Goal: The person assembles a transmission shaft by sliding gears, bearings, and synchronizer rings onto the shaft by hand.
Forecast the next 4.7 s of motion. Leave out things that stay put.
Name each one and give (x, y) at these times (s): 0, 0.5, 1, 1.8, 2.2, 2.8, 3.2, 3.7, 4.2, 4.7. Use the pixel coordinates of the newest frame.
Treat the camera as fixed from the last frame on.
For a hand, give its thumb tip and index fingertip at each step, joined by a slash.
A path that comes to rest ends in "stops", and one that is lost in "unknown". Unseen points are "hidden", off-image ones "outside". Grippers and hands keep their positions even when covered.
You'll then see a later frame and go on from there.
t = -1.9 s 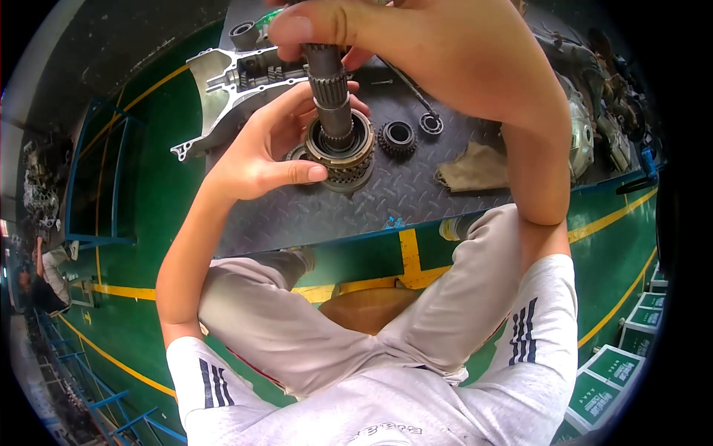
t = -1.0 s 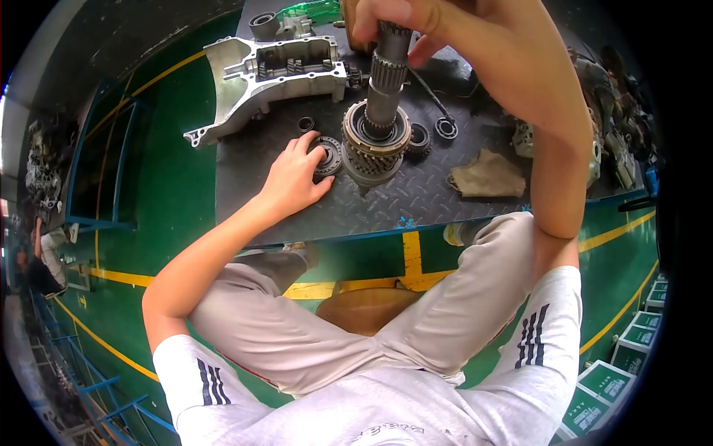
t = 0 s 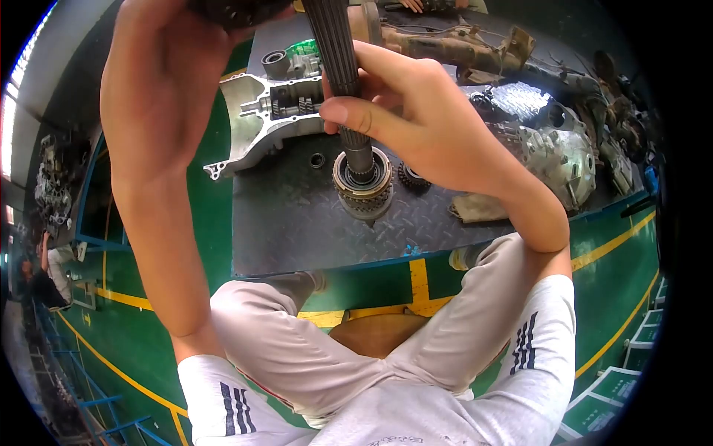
splined transmission shaft with gears: (358, 156) (353, 160) (342, 157) (358, 155) (366, 160) (367, 142) (353, 145) (359, 145) (368, 151) (372, 151)
steel synchronizer sleeve and hub: (243, 9) hidden hidden (342, 70) (358, 107) (364, 134) (365, 129) (373, 153) (379, 171) (391, 171)
left hand: outside outside (379, 52)/outside (356, 124)/(332, 8) (377, 184)/(340, 65) (372, 181)/(360, 95) (380, 180)/(358, 82) (376, 203)/(356, 92) (388, 229)/(355, 111) (412, 207)/(370, 115)
right hand: (331, 113)/(331, 92) (318, 118)/(321, 52) (380, 89)/outside (400, 147)/(339, 41) (393, 165)/(360, 41) (373, 211)/(356, 88) (421, 139)/(375, 41) (350, 67)/(317, 64) (409, 121)/(354, 91) (472, 94)/(381, 81)

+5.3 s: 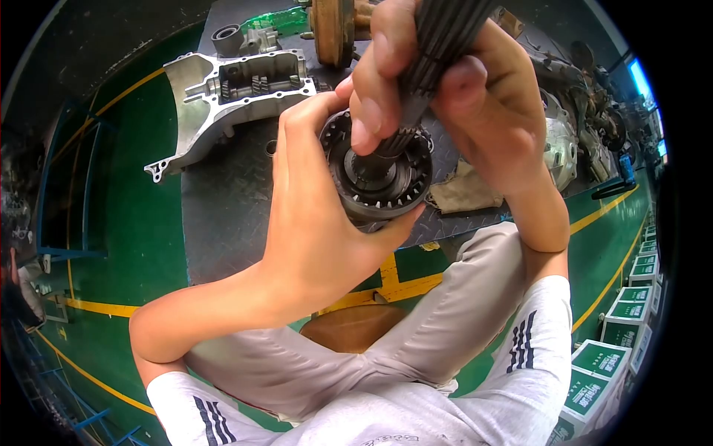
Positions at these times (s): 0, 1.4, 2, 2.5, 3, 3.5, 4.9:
splined transmission shaft with gears: (380, 156) (389, 124) (375, 148) (361, 164) (360, 143) (356, 131) (354, 122)
steel synchronizer sleeve and hub: (375, 167) (365, 145) (368, 170) (359, 189) (359, 168) (357, 152) (352, 176)
small needle roller bearing: (271, 147) (271, 147) (271, 147) (274, 149) (275, 150) outside (369, 180)
left hand: (388, 200)/(343, 102) (365, 196)/(362, 98) (288, 118)/(299, 98) (345, 147)/(353, 108) (271, 156)/(259, 141) outside outside
right hand: (488, 91)/(374, 55) outside (380, 60)/(352, 44) (365, 119)/(333, 76) (358, 114)/(331, 90) (347, 98)/(329, 79) (406, 75)/(331, 31)

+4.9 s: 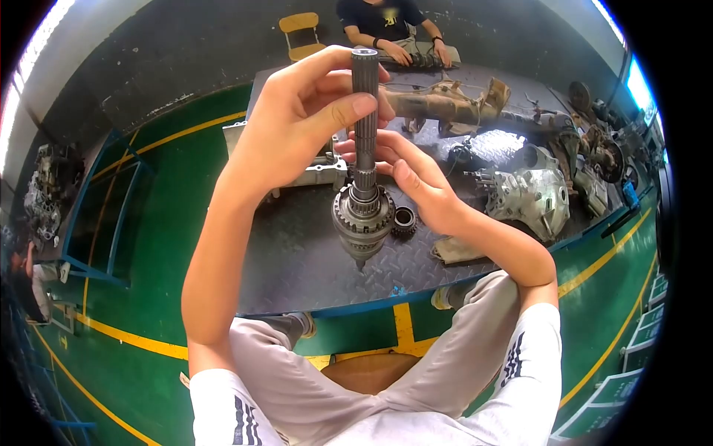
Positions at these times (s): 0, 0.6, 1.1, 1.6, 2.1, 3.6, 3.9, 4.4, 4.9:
splined transmission shaft with gears: (364, 187) (357, 182) (362, 185) (370, 181) (381, 187) (371, 180) (372, 177) (383, 178) (379, 178)
steel synchronizer sleeve and hub: (363, 212) (360, 209) (365, 208) (369, 209) (378, 213) (374, 204) (374, 201) (383, 201) (377, 214)
small needle roller bearing: (364, 202) (360, 199) (366, 199) (371, 199) (381, 204) (374, 194) (375, 192) (385, 192) (381, 193)
dark helical gear: (404, 221) (404, 221) (398, 222) (434, 112) (453, 88) (408, 218) stops
left hand: (376, 105)/(379, 76) (357, 99)/(360, 74) (358, 93)/(362, 73) (382, 118)/(386, 80) (394, 141)/(380, 87) (367, 136)/(383, 106) (370, 136)/(379, 112) (391, 144)/(396, 127) (367, 210)/(389, 142)
right hand: (390, 163)/(355, 135) (420, 144)/(412, 149) (408, 241)/(394, 206) (441, 142)/(417, 91) (414, 126)/(380, 18) (368, 250)/(363, 224) (390, 197)/(390, 163) (442, 63)/(439, 38) (388, 197)/(373, 158)

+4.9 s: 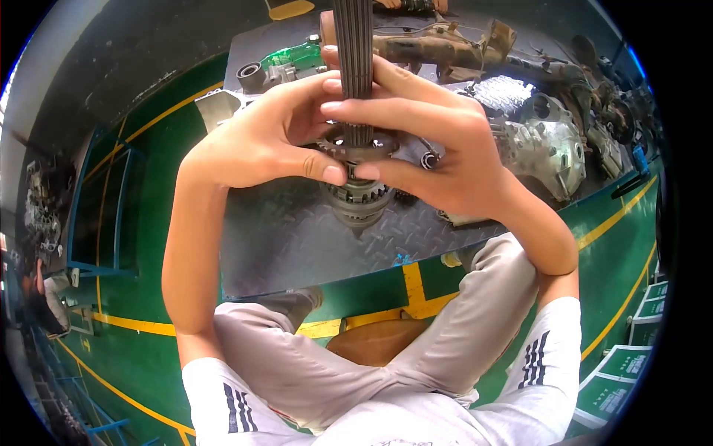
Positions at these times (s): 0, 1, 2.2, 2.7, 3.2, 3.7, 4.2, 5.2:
splined transmission shaft with gears: (358, 139) (351, 146) (336, 145) (348, 155) (351, 158) (360, 156) (353, 150) (345, 150)
steel synchronizer sleeve and hub: (359, 187) (353, 178) (338, 173) (347, 181) (348, 190) (355, 185) (352, 177) (349, 178)
small needle roller bearing: (359, 160) (353, 162) (338, 157) (349, 168) (352, 177) (360, 170) (354, 162) (348, 166)
thin synchronizer ring: (358, 145) (354, 168) (342, 163) (352, 172) (354, 180) (360, 176) (356, 167) (349, 172)
left hand: (343, 185)/(369, 90) (357, 137)/(372, 107) (327, 132)/(341, 107) (342, 152)/(357, 118) (346, 167)/(361, 125) (352, 157)/(367, 114) (360, 142)/(366, 118) (342, 141)/(360, 125)
right hand: (371, 164)/(342, 114) (407, 203)/(393, 163) (358, 181)/(344, 130) (376, 187)/(349, 134) (377, 200)/(352, 137) (384, 192)/(357, 133) (381, 177)/(354, 131) (410, 201)/(401, 165)

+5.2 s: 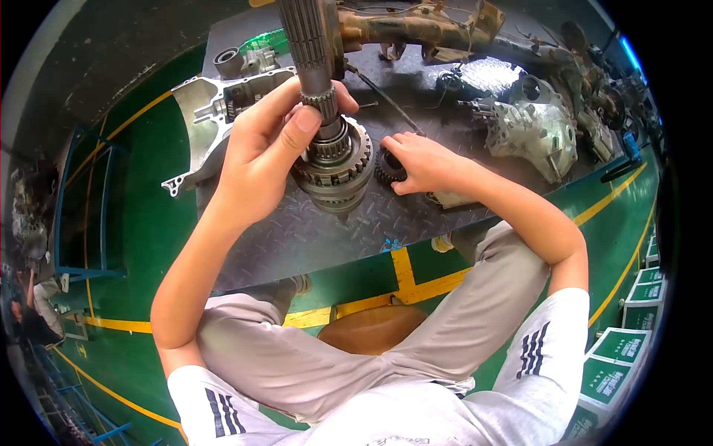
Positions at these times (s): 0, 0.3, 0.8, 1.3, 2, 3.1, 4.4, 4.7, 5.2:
splined transmission shaft with gears: (326, 127) (322, 123) (328, 130) (326, 114) (320, 138) (301, 160) (310, 147) (309, 129) (340, 122)
steel synchronizer sleeve and hub: (332, 157) (328, 160) (331, 167) (327, 187) (305, 204) (289, 220) (311, 206) (321, 186) (338, 171)
dark helical gear: (391, 165) (406, 120) (383, 108) (311, 78) (339, 151) (328, 159) (317, 144) (308, 144) (336, 139)
left hand: (323, 115)/(343, 100) (315, 113)/(339, 97) (324, 122)/(347, 104) (196, 82)/outside outside outside outside outside (317, 209)/(318, 160)
right hand: (398, 184)/(387, 146) (403, 136)/(395, 106) unknown

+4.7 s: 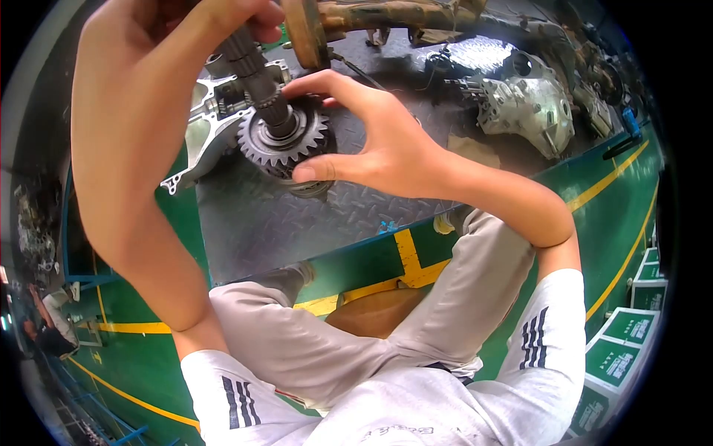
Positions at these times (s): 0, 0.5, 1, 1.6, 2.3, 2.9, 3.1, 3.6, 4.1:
splined transmission shaft with gears: (278, 117) (318, 109) (383, 111) (336, 178) (342, 172) (344, 172) (348, 170) (347, 172) (339, 172)
steel synchronizer sleeve and hub: (294, 169) (319, 156) (357, 141) (320, 182) (341, 173) stops
dark helical gear: (283, 132) (316, 125) (378, 118) (340, 175) (361, 168) stops
left hand: outside (305, 194)/(306, 148) (349, 197)/(342, 159) (273, 211)/(270, 193) (280, 205)/(281, 172) (338, 202)/(335, 142) (336, 195)/(333, 146) (330, 198)/(331, 137) (279, 206)/(268, 200)
right hand: (297, 177)/(288, 97) (319, 111)/(317, 76) (426, 57)/(418, 31) (409, 159)/(398, 151) (403, 172)/(405, 160) (393, 170)/(411, 160) (394, 170)/(411, 160) (391, 171)/(410, 160) (388, 167)/(411, 153)

